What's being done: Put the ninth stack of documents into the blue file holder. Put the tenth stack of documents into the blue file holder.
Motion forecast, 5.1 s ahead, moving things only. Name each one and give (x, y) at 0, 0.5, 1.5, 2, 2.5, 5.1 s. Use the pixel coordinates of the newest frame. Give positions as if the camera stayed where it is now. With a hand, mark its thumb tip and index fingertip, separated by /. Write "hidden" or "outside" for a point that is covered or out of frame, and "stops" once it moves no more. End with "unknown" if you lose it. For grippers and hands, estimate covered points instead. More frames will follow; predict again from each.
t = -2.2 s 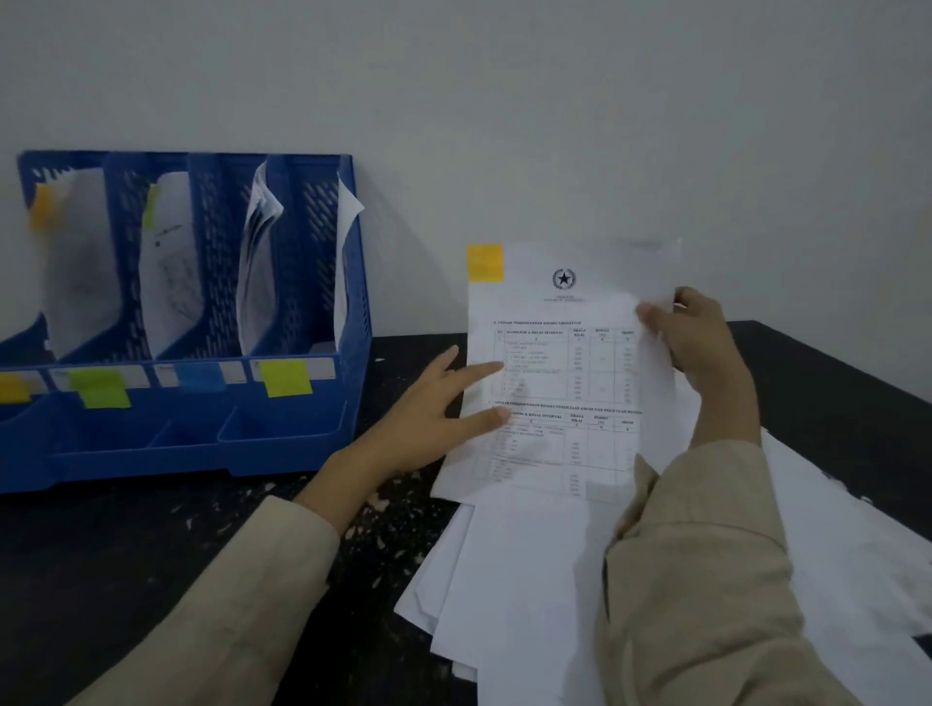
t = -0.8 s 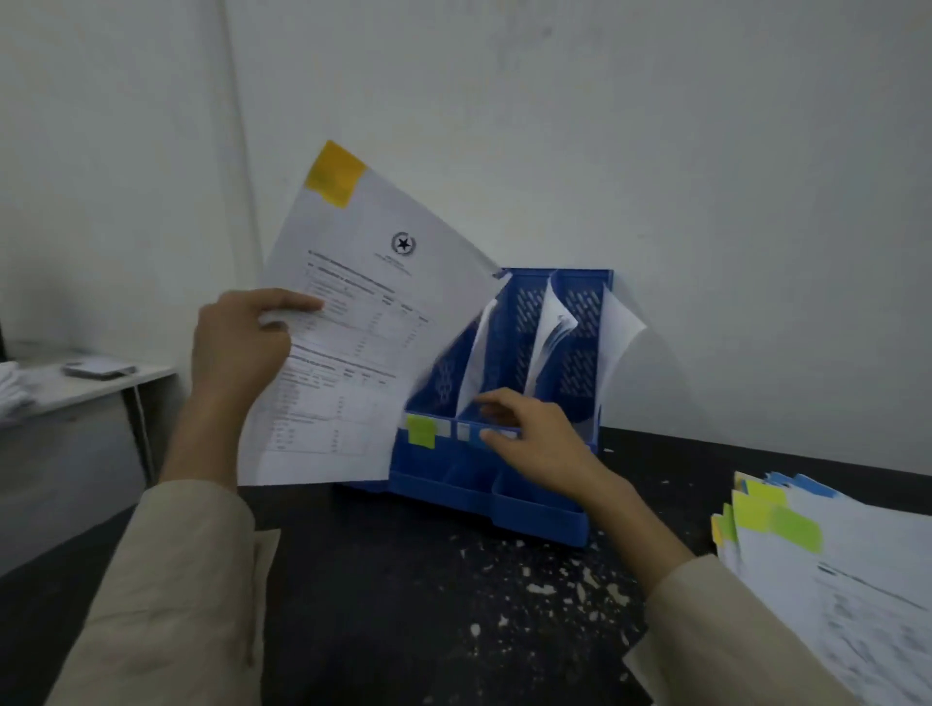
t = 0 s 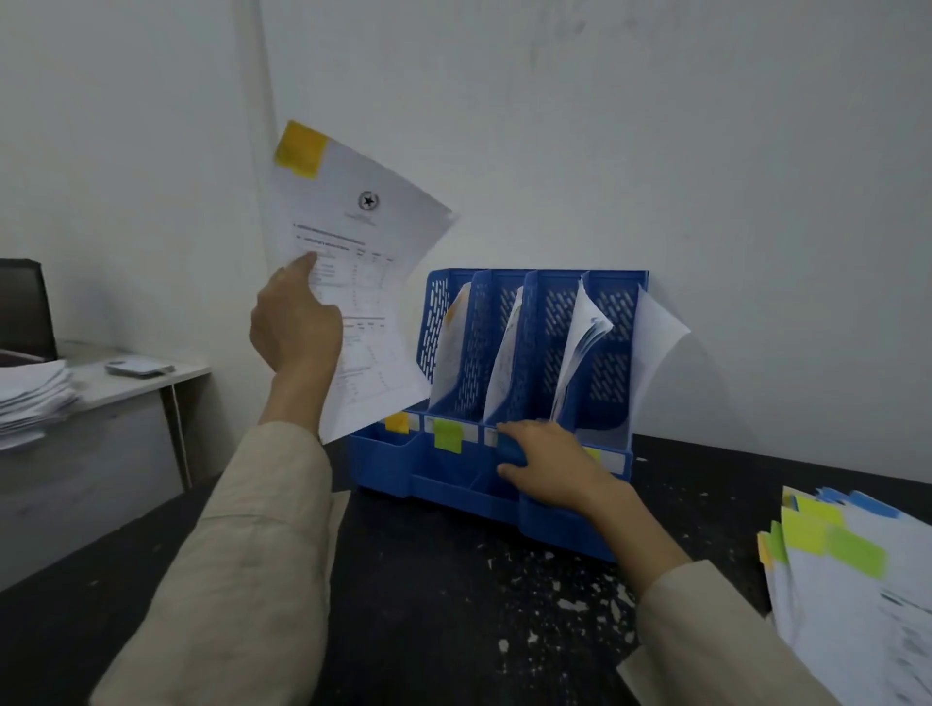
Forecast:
printed table document with orange sticky note: (357, 284) (436, 276) (446, 338) (448, 345) (447, 351) (456, 350)
left hand: (303, 304)/(301, 246) (396, 303)/(409, 253) (416, 379)/(425, 371) (442, 372)/(430, 393) (431, 385)/(422, 417) outside/(834, 655)

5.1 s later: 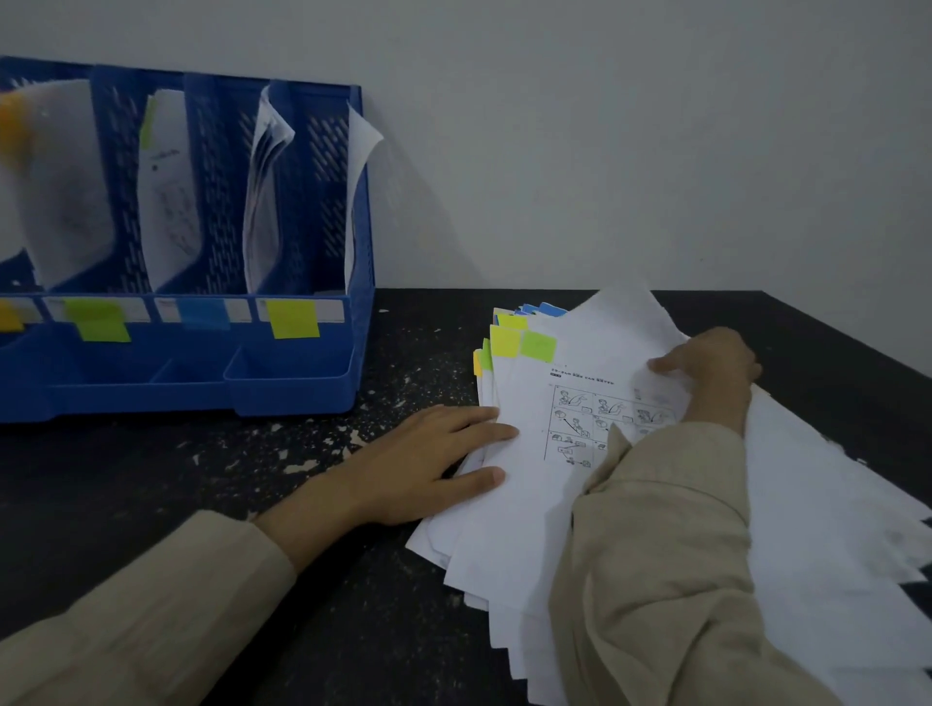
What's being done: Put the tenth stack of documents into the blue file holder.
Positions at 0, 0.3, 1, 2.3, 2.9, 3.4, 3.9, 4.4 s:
illustrated document with green sticky note: hidden (588, 435) (603, 440) (395, 214) outside (150, 309) outside outside
left hand: (503, 474)/(518, 425) (497, 475)/(518, 425) (500, 472)/(516, 417) (280, 169)/(279, 136) outside outside/(14, 297) outside outside

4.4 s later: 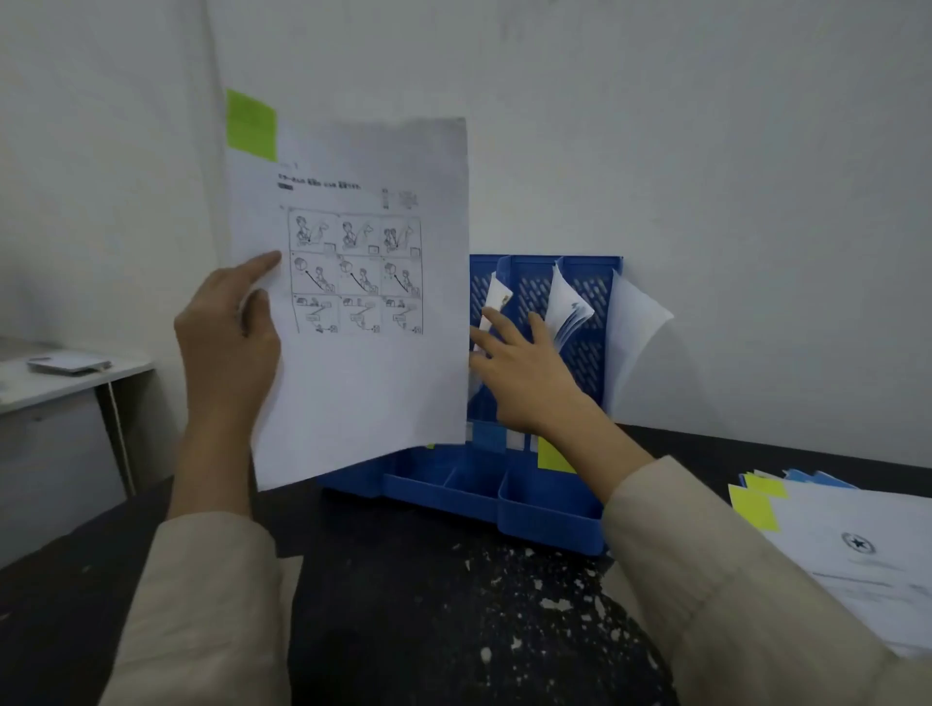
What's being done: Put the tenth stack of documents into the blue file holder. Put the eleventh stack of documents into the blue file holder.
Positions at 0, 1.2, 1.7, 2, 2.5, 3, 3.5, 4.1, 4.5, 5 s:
illustrated document with green sticky note: (357, 294) (381, 259) (395, 243) (424, 273) (478, 282) (478, 318) (473, 325) (474, 330) (474, 335) (471, 339)
left hand: (251, 294)/(268, 252) (345, 328)/(314, 234) (353, 326)/(348, 233) (379, 345)/(378, 262) (433, 356)/(461, 283) (455, 385)/(454, 340) (455, 401)/(443, 415) (464, 371)/(450, 410) (476, 379)/(449, 411) (467, 391)/(439, 427)
right hand: (497, 390)/(463, 338) (490, 422)/(470, 376) (438, 388)/(413, 324) (454, 392)/(452, 359) (499, 416)/(469, 377) (499, 409)/(484, 401) (498, 410)/(489, 410) stops

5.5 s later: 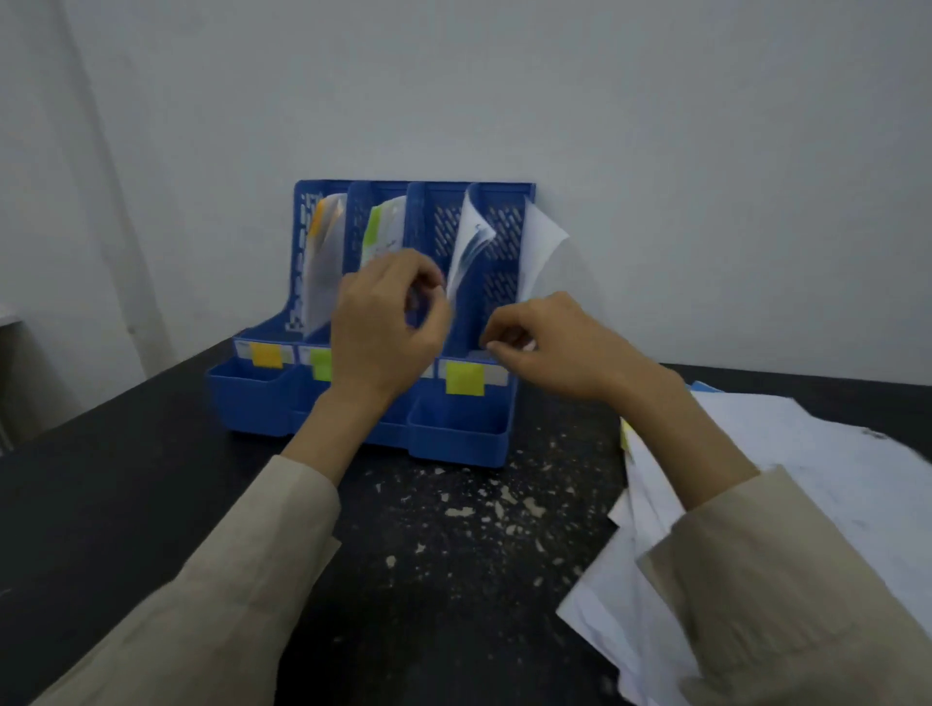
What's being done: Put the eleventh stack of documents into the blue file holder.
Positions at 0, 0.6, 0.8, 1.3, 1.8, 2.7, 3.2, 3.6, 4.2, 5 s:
printed table document with yellow sticky note: (757, 451) (757, 451) (800, 547) (837, 538) (803, 412) (409, 261) (380, 259) (437, 247) (464, 197) (561, 219)
left hand: (436, 283)/(435, 288) (691, 530)/(703, 502) (697, 553)/(712, 510) (696, 554)/(709, 498) (683, 406)/(679, 341) (317, 229)/(337, 189) (283, 233)/(306, 186) (363, 157)/(398, 116) (427, 87)/(441, 42) (506, 323)/(522, 246)
right hand: (488, 340)/(481, 344) (825, 468)/(866, 450) (838, 468)/(896, 462) (879, 442)/(916, 431) (840, 322)/(831, 309) (510, 302)/(521, 250) (508, 312)/(525, 270) (507, 315)/(512, 272) (521, 309)/(537, 275) (551, 303)/(545, 270)

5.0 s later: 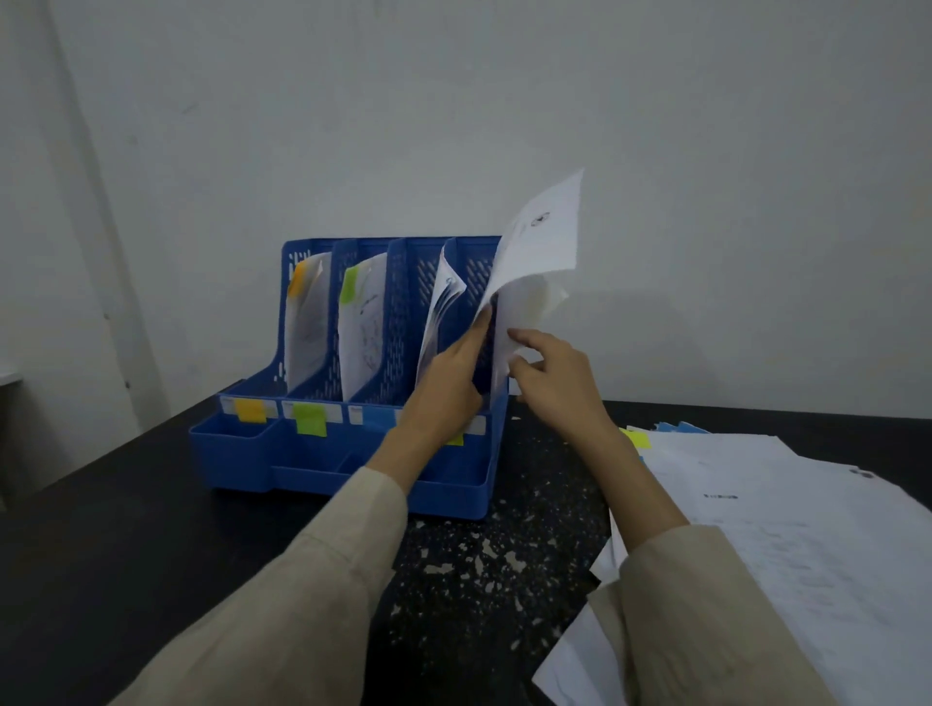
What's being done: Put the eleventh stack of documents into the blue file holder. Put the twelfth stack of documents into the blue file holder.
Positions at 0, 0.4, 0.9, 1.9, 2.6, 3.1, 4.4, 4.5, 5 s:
printed table document with yellow sticky note: (517, 277) (464, 302) (480, 301) (479, 321) (489, 319) (483, 324) (506, 310) stops
worksheet with blue sticky note: (772, 560) (772, 560) (772, 560) (772, 560) (772, 560) (772, 560) (798, 563) (796, 526) (693, 449)
left hand: (477, 372)/(487, 299) (446, 358)/(461, 317) (446, 351)/(476, 316) (474, 381)/(494, 334) (495, 367)/(469, 325) (484, 380)/(453, 331) (667, 572)/(677, 510) (669, 547)/(674, 483) (576, 424)/(582, 388)
right hand: (515, 354)/(510, 321) (508, 351)/(506, 322) (506, 355)/(504, 326) (508, 354)/(505, 323) (517, 374)/(511, 331) (524, 369)/(514, 327) (882, 460)/(880, 465) (876, 433)/(873, 450) (789, 377)/(775, 380)

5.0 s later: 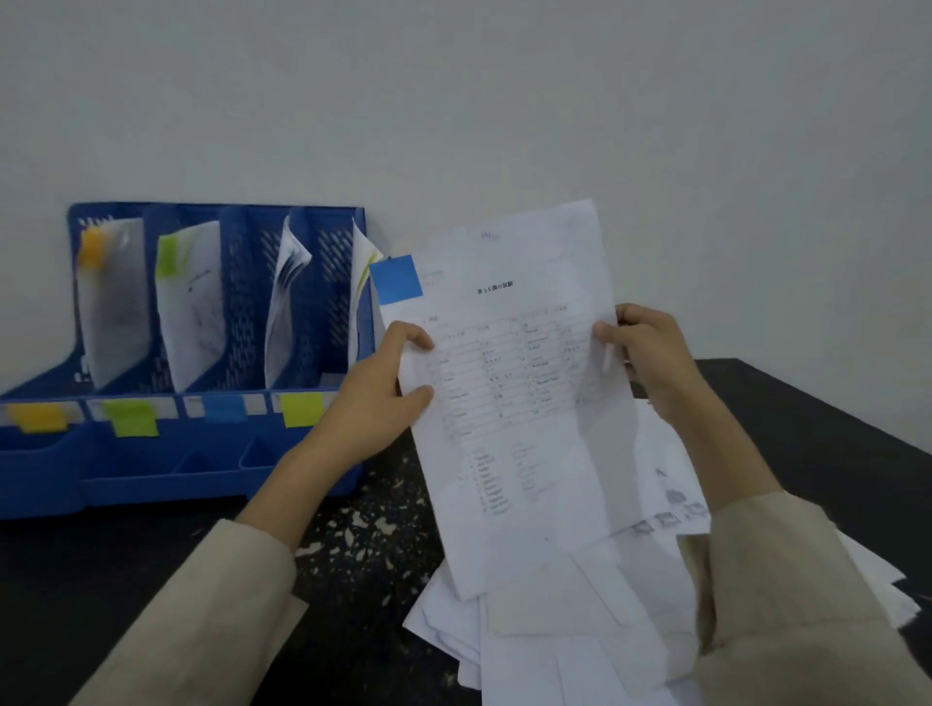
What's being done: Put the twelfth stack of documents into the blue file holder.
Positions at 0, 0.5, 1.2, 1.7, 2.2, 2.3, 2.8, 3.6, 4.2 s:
worksheet with blue sticky note: (517, 390) (317, 298) (14, 298) outside (163, 223) (170, 206) (245, 265) (234, 279) (271, 280)
left hand: (432, 386)/(434, 351) (243, 283)/(252, 256) outside outside (137, 292)/(119, 199) (134, 279)/(116, 183) (246, 338)/(257, 310) (257, 358)/(265, 373) (264, 317)/(274, 312)
right hand: (597, 329)/(588, 332) (440, 271)/(425, 260) (229, 336)/(236, 285) (250, 337)/(273, 290) (259, 336)/(253, 299) (257, 334)/(252, 300) (267, 332)/(268, 300) (269, 331)/(273, 289) (270, 329)/(272, 290)

